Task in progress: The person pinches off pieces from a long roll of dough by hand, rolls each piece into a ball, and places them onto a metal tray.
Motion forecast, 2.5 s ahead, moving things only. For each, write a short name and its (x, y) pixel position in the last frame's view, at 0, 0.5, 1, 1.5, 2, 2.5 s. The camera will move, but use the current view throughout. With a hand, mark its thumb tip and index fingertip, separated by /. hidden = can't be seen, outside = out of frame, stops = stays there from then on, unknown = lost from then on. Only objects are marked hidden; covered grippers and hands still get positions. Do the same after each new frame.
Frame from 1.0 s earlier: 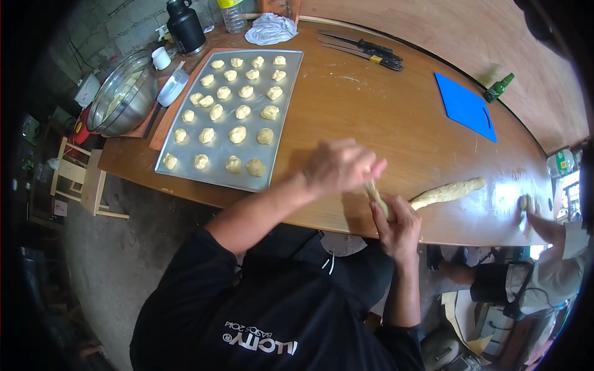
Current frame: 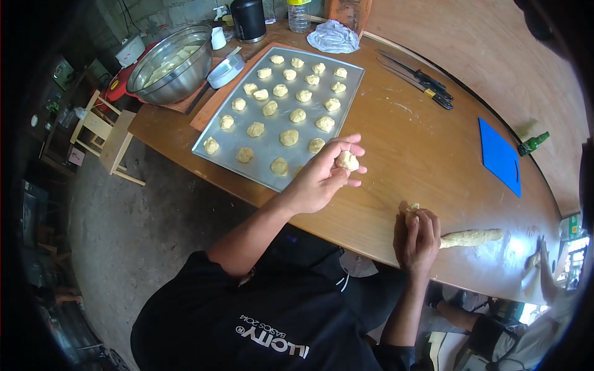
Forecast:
small dough piece: (347, 161) (339, 164) (288, 142) (225, 138) (232, 140) (232, 140)
left hand: (355, 169)/(357, 140) (344, 159)/(354, 164) (290, 149)/(300, 134) (224, 138)/(228, 125) (225, 131)/(228, 124) (383, 221)/(399, 204)
right hand: (414, 220)/(417, 212) (419, 221)/(432, 210) (421, 221)/(433, 210) (423, 221)/(434, 210) (424, 221)/(433, 211) (411, 233)/(421, 223)

